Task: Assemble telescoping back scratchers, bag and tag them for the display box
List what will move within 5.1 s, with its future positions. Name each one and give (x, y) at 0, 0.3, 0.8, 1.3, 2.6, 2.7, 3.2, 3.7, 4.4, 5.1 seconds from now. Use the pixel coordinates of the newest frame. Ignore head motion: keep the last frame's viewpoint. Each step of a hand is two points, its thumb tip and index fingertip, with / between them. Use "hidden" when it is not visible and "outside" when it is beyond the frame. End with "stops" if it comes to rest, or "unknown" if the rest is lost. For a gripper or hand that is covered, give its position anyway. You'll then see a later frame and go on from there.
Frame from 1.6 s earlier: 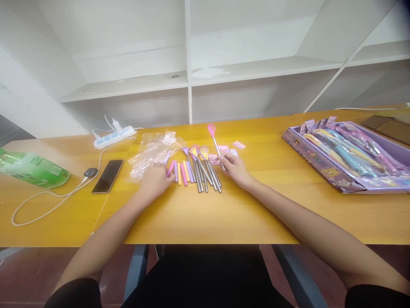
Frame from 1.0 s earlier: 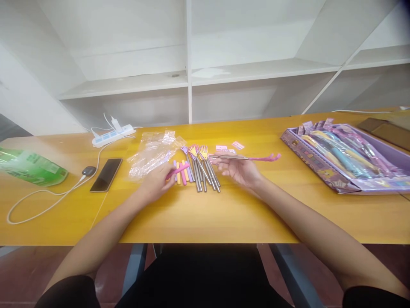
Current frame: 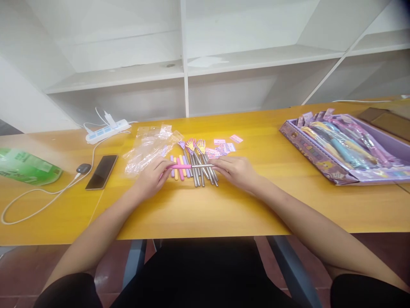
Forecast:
telescoping back scratcher with pink claw: (209, 166) (208, 167) (206, 170) (202, 178) (203, 175) (203, 176) (197, 147) (193, 118) (202, 75) (229, 68)
pink handle sleeve: (180, 167) (181, 168) (183, 173) (190, 180) (186, 177) (186, 177) (180, 155) (171, 121) (93, 92) (71, 90)
left hand: (170, 169)/(176, 166) (171, 171)/(177, 167) (174, 175)/(180, 172) (181, 184)/(188, 180) (179, 180)/(186, 175) (178, 180)/(185, 174) (182, 150)/(182, 152) (172, 124)/(173, 124) (103, 91)/(99, 89) (87, 96)/(78, 90)
right hand: (213, 168)/(208, 165) (214, 168)/(208, 165) (215, 169)/(207, 169) (213, 176)/(202, 176) (209, 176)/(205, 176) (208, 176)/(204, 176) (201, 149)/(200, 148) (203, 115)/(206, 120) (293, 59)/(295, 64) (374, 31)/(372, 50)

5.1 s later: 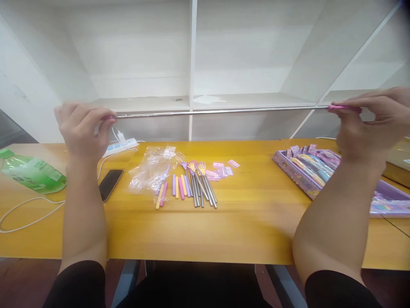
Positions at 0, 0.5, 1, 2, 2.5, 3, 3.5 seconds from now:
telescoping back scratcher with pink claw: (227, 111) (234, 108) (224, 111) (219, 125) (213, 135) (203, 155) (201, 158)
pink handle sleeve: (109, 117) (102, 115) (106, 117) (156, 135) (168, 143) (183, 158) hidden
left hand: (119, 122)/(113, 117) (113, 124)/(106, 111) (116, 119)/(106, 114) (155, 136)/(159, 136) (161, 144)/(171, 143) (173, 160)/(188, 155) (180, 162)/(188, 156)

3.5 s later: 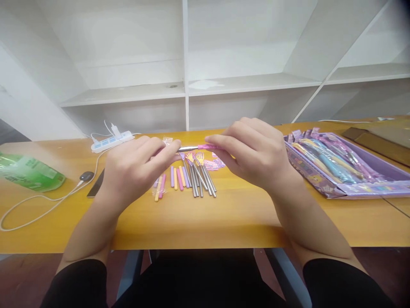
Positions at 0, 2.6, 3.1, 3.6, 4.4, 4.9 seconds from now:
telescoping back scratcher with pink claw: (195, 148) (216, 96) (222, 99) (221, 106) (192, 153) (191, 155)
left hand: (173, 153)/(181, 146) (101, 118)/(98, 112) (115, 120)/(103, 111) (131, 128)/(130, 129) (172, 153)/(181, 156) (172, 158)/(176, 156)
right hand: (210, 145)/(210, 146) (324, 91)/(331, 79) (330, 93)/(336, 81) (297, 87)/(303, 85) (202, 150)/(200, 156) (200, 155)/(201, 156)

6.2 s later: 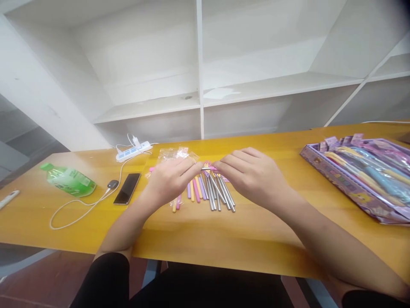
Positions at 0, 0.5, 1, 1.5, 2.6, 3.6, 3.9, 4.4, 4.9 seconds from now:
telescoping back scratcher with pink claw: (208, 169) (213, 144) (230, 118) (236, 112) (234, 118) (220, 142) (215, 161) (220, 161) (236, 148)
pink handle sleeve: (152, 169) (122, 153) (92, 137) (87, 137) (78, 145) (130, 160) (158, 168) (203, 166) (200, 163)
left hand: (193, 166)/(199, 168) (163, 147)/(163, 151) (135, 135)/(136, 137) (132, 130)/(132, 130) (131, 137)/(134, 138) (179, 147)/(183, 152) (200, 159)/(206, 160) (208, 168)/(206, 166) (196, 167)/(193, 171)
right hand: (225, 164)/(220, 169) (260, 136)/(256, 143) (333, 102)/(330, 112) (360, 98)/(348, 97) (346, 102)/(347, 100) (254, 140)/(247, 141) (233, 161)/(219, 157) (228, 160)/(228, 161) (247, 146)/(246, 147)

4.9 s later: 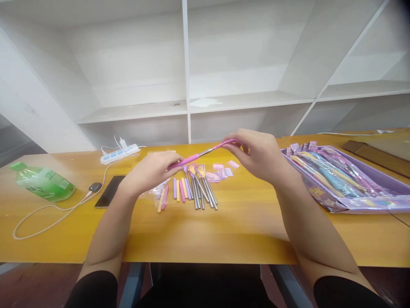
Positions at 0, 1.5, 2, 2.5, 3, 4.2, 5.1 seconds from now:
telescoping back scratcher with pink claw: (215, 148) (258, 129) (214, 176) (202, 169) (205, 166) (188, 162) (187, 149)
pink handle sleeve: (184, 162) (207, 154) (238, 213) (241, 199) (250, 199) (213, 193) (215, 162)
long clear plastic bag: hidden (176, 119) (137, 86) (115, 83) (117, 122) (86, 110) (94, 102)
left hand: (180, 165)/(177, 170) (181, 147)/(171, 142) (170, 141)/(158, 138) (184, 147)/(173, 138) (186, 146)/(182, 146) (178, 141)/(174, 139) (158, 131)/(159, 131)
right hand: (223, 145)/(222, 147) (274, 121)/(268, 123) (203, 159)/(202, 166) (192, 160)/(208, 176) (195, 158)/(218, 171) (194, 179)/(200, 177) (202, 159)/(201, 163)

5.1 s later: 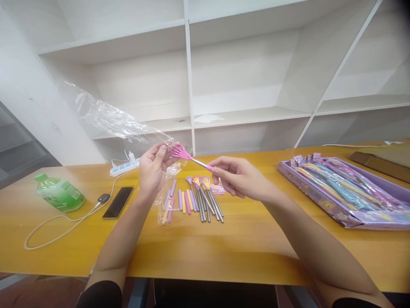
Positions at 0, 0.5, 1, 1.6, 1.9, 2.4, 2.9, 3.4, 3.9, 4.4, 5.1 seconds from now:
pink handle sleeve: (219, 172) (222, 171) (219, 170) (219, 169) (219, 167) (217, 166) (217, 168) (217, 167) (219, 168) (210, 175) (214, 171)
long clear plastic bag: (119, 121) (91, 109) (128, 120) (118, 120) (118, 110) (116, 116) (115, 114) (118, 111) (114, 113) (102, 125) (112, 116)
left hand: (168, 145)/(168, 144) (176, 148)/(177, 144) (176, 147)/(180, 144) (175, 149)/(178, 144) (180, 150)/(182, 146) (168, 144)/(175, 142) (171, 147)/(179, 145) (164, 145)/(172, 143) (161, 145)/(169, 140) (162, 147)/(170, 138) (167, 149)/(174, 141)
right hand: (207, 169)/(206, 173) (210, 167)/(209, 173) (208, 165)/(209, 169) (212, 167)/(215, 178) (211, 164)/(215, 169) (209, 165)/(225, 166) (205, 166)/(219, 167) (209, 166)/(222, 168) (208, 167)/(221, 168) (199, 169)/(210, 172) (205, 169)/(215, 171)

